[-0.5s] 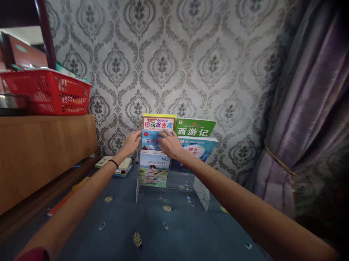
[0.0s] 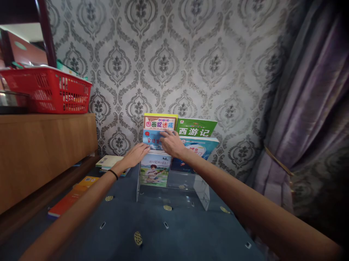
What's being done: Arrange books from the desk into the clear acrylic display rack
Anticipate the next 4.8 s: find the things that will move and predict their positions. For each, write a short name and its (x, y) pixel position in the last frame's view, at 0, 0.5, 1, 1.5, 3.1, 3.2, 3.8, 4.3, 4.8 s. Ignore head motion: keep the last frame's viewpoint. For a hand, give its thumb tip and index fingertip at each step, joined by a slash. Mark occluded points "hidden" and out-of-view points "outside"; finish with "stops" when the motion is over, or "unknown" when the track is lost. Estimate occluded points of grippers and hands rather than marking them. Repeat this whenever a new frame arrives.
left hand: (150, 149)/(152, 149) (147, 149)/(150, 149) (113, 202)/(116, 202) (109, 209)/(114, 209) (111, 213)/(114, 210) (111, 213)/(114, 211) (98, 208)/(100, 202) (83, 208)/(82, 199) (81, 208)/(80, 205)
right hand: (162, 143)/(160, 143) (162, 143)/(160, 143) (161, 143)/(160, 144) (161, 145)/(161, 145) (141, 245)/(133, 239) (141, 246)/(133, 240) (141, 245)/(133, 241) (139, 243)/(132, 243) (137, 242)/(129, 242)

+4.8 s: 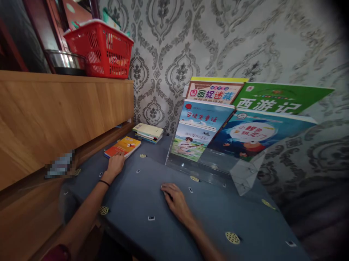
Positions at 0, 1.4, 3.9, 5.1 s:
orange illustrated paperback book: (123, 147) (142, 188) (163, 210) (160, 200)
left hand: (124, 157)/(123, 155) (163, 205)/(165, 195) unknown
right hand: (165, 192)/(159, 190) (164, 190)/(159, 183) (166, 227)/(162, 213) (153, 192)/(152, 183)

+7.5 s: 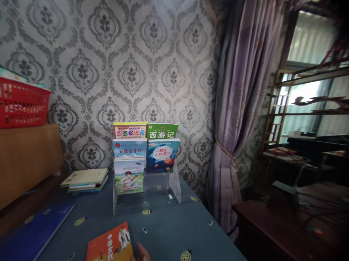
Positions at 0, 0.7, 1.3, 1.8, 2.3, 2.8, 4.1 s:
orange illustrated paperback book: hidden (111, 260) outside outside (109, 257) outside (123, 260)

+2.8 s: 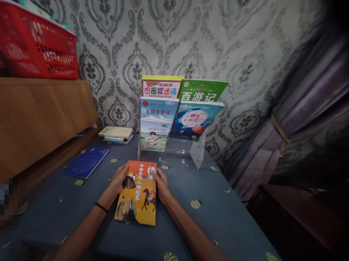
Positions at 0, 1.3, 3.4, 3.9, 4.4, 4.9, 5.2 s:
orange illustrated paperback book: (138, 191) (146, 191) (129, 187) (125, 193) (141, 193) (147, 191) (144, 190)
right hand: (151, 171)/(150, 169) (155, 176)/(155, 169) (130, 205)/(131, 183) (122, 213)/(123, 192) (145, 178)/(136, 176) (151, 175)/(144, 167) (149, 177)/(144, 167)

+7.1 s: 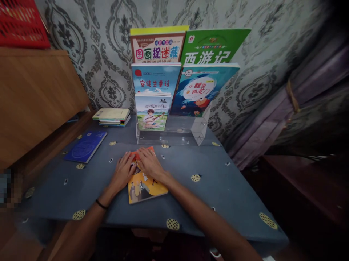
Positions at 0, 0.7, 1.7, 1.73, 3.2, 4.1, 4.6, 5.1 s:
orange illustrated paperback book: (146, 175) (144, 175) (146, 175) (146, 175) (143, 176) (142, 172) (145, 172) (138, 179)
left hand: (134, 164)/(135, 156) (135, 164)/(134, 156) (138, 163)/(137, 155) (137, 162)/(136, 154) (149, 155)/(145, 152) (136, 157)/(133, 151) (133, 153)/(135, 156) (134, 160)/(135, 156)
right hand: (139, 160)/(135, 150) (148, 165)/(148, 154) (152, 162)/(150, 154) (152, 162)/(150, 154) (149, 163)/(142, 152) (150, 160)/(147, 155) (152, 155)/(151, 155) (148, 163)/(151, 167)

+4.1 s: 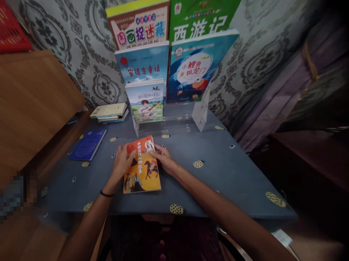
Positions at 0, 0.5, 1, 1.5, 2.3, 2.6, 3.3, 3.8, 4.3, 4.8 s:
orange illustrated paperback book: (141, 165) (144, 164) (138, 172) stops
left hand: (136, 151)/(133, 145) (132, 147)/(135, 150) (134, 154)/(135, 149) (131, 157)/(133, 153) (131, 157)/(133, 152) (149, 158)/(153, 151) (149, 196)/(159, 193) (125, 168)/(134, 162) (111, 162)/(127, 161) (127, 164)/(126, 156)
right hand: (148, 152)/(146, 147) (151, 147)/(150, 147) (147, 156)/(151, 159) (137, 157)/(129, 154) (161, 153)/(155, 150) (162, 152)/(155, 146) (162, 152)/(154, 147) (146, 163)/(141, 159) (116, 194)/(115, 174) (146, 184)/(142, 171)

